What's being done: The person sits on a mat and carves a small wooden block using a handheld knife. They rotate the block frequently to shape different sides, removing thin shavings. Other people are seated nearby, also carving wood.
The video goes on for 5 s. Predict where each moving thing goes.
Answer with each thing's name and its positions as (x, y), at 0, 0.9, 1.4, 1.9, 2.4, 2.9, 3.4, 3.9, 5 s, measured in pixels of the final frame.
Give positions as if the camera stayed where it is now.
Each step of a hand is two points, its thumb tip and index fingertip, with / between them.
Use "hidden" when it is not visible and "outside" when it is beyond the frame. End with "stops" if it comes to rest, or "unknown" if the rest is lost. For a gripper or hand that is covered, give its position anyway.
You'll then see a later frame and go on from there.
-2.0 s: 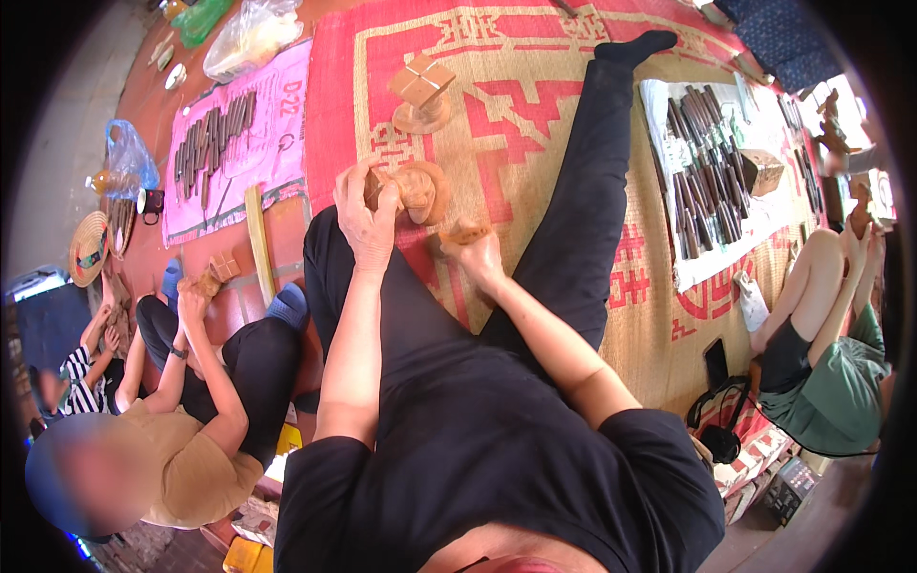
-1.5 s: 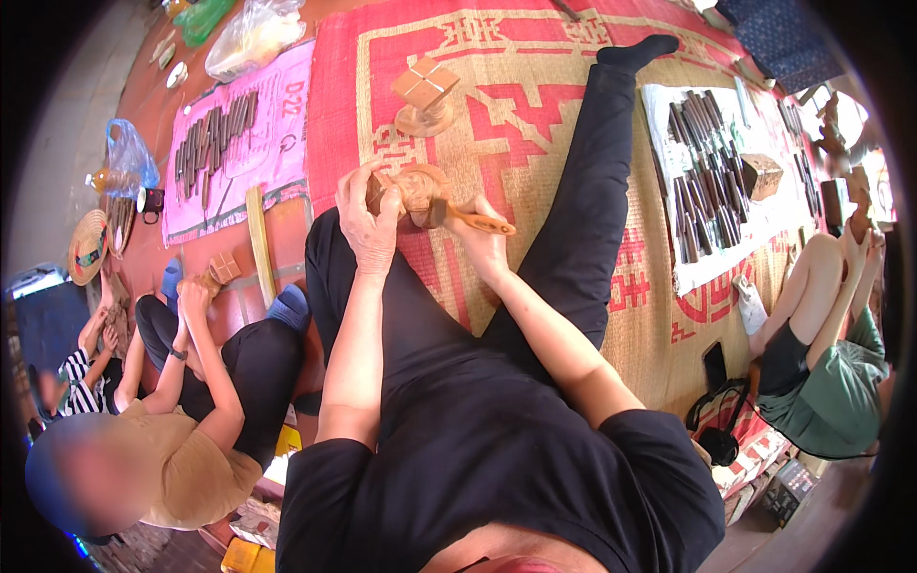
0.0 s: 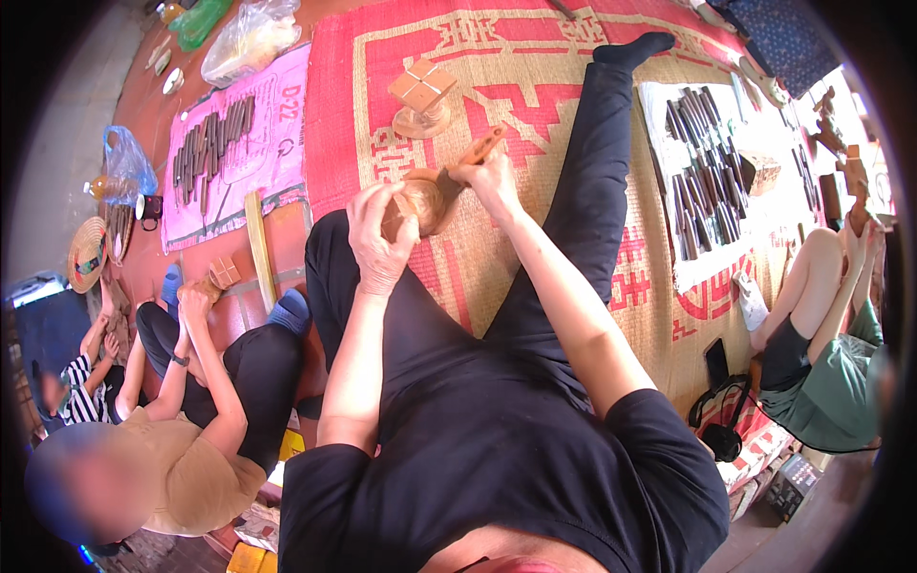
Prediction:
wooden carving with square block base: (414, 206) (461, 227) (459, 224) (459, 221) (459, 227) (462, 229) (464, 221) stops
brush with orange wooden handle: (471, 156) (503, 162) (531, 174) (526, 178) (493, 163) (482, 167) (504, 175) (500, 165) (476, 165)
left hand: (408, 216)/(397, 187) (475, 272)/(463, 221) (445, 271)/(471, 227) (461, 237)/(454, 207) (455, 255)/(451, 240) (459, 256)/(455, 240) (460, 234)/(442, 196) stops
right hand: (455, 169)/(460, 167) (486, 171)/(490, 167) (511, 182)/(516, 183) (509, 184)/(515, 182) (476, 182)/(484, 175) (468, 181)/(473, 175) (488, 184)/(491, 181) (480, 174)/(485, 167) (464, 177)/(472, 175)

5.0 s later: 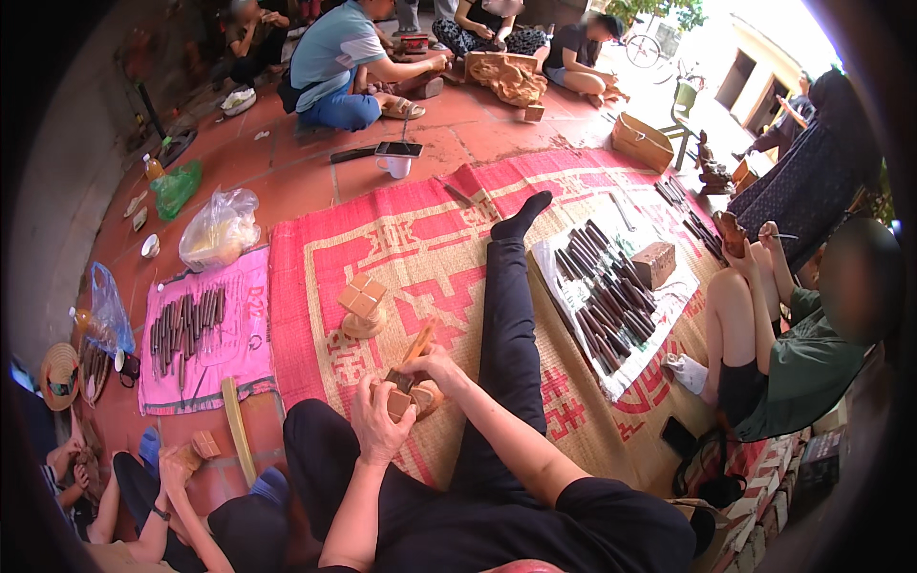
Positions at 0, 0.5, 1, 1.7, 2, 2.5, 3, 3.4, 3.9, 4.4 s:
wooden carving with square block base: (410, 400) (408, 401) (401, 398) (404, 394) (405, 393) (393, 386) stops
brush with orange wooden handle: (414, 354) (429, 353) (415, 356) (427, 364) (430, 360) (437, 366) (440, 359) (434, 364) (446, 376) (433, 365)
left hand: (413, 409)/(392, 388) (405, 410)/(386, 390) (399, 402)/(378, 384) (402, 397)/(379, 379) (403, 391)/(381, 376) (392, 377)/(372, 364) (399, 373)/(377, 361) (388, 366)/(374, 359) (387, 366)/(377, 362) (380, 366)/(375, 363)
right hand: (406, 365)/(412, 363) (411, 365)/(419, 360) (409, 367)/(413, 361) (420, 368)/(423, 365) (420, 369)/(425, 364) (421, 369)/(425, 364) (423, 367)/(424, 365) (422, 371)/(423, 371) (432, 378)/(432, 380) (422, 373)/(421, 373)

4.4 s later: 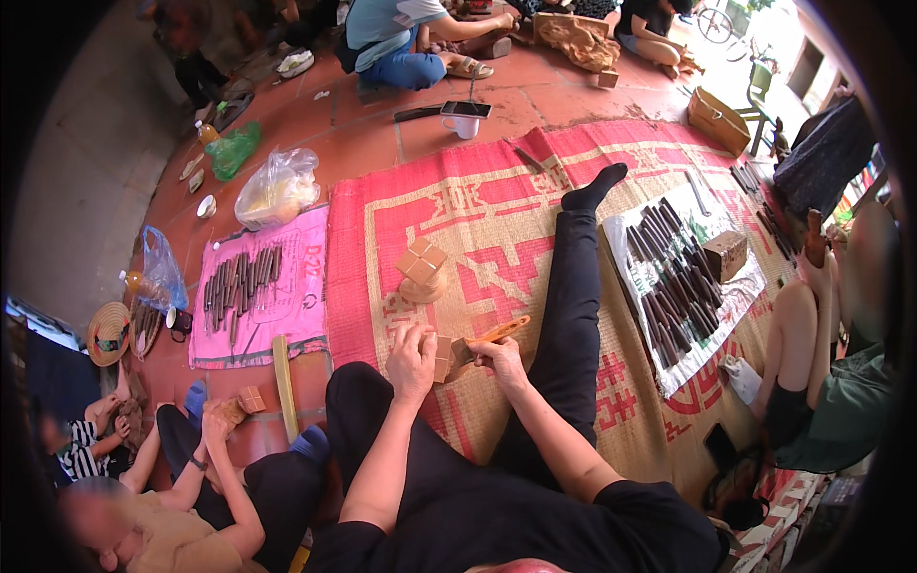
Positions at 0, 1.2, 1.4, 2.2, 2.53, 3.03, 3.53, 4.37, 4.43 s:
brush with orange wooden handle: (490, 337) (487, 323) (486, 329) (484, 317) (489, 311) (477, 305) (465, 305) (483, 293) (479, 295)
left hand: (434, 335)/(430, 332) (431, 336)/(429, 332) (433, 336)/(431, 332) (435, 335)/(432, 332) (441, 329)/(437, 327) (442, 331)/(427, 314) stops
right hand: (477, 344)/(476, 344) (470, 333)/(473, 328) (470, 337)/(473, 332) (469, 329)/(472, 327) (470, 322)/(472, 321) (459, 317)/(459, 318) (458, 317)/(455, 314) (469, 303)/(470, 296) (466, 307)/(465, 301)

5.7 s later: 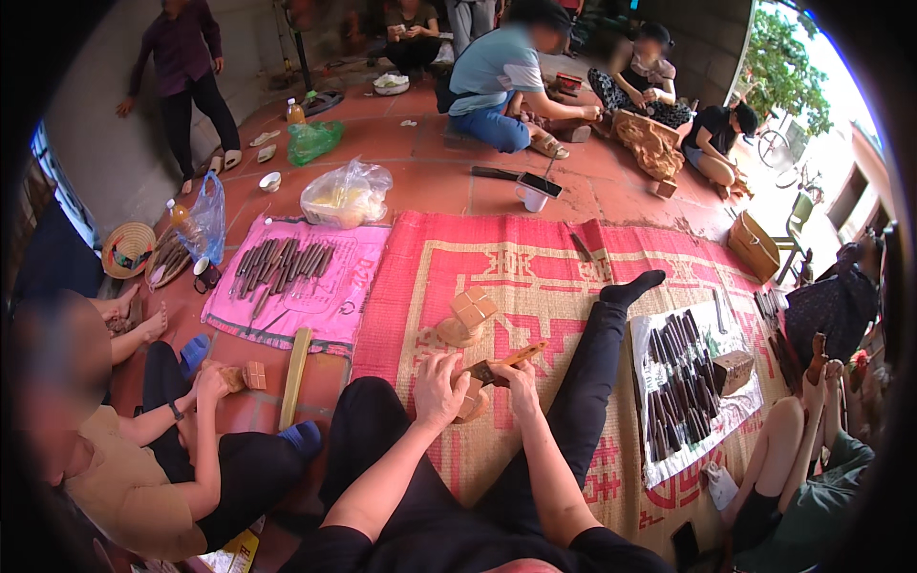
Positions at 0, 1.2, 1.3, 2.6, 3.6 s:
brush with orange wooden handle: (509, 361) (513, 371) (511, 369) (513, 375) (519, 380)

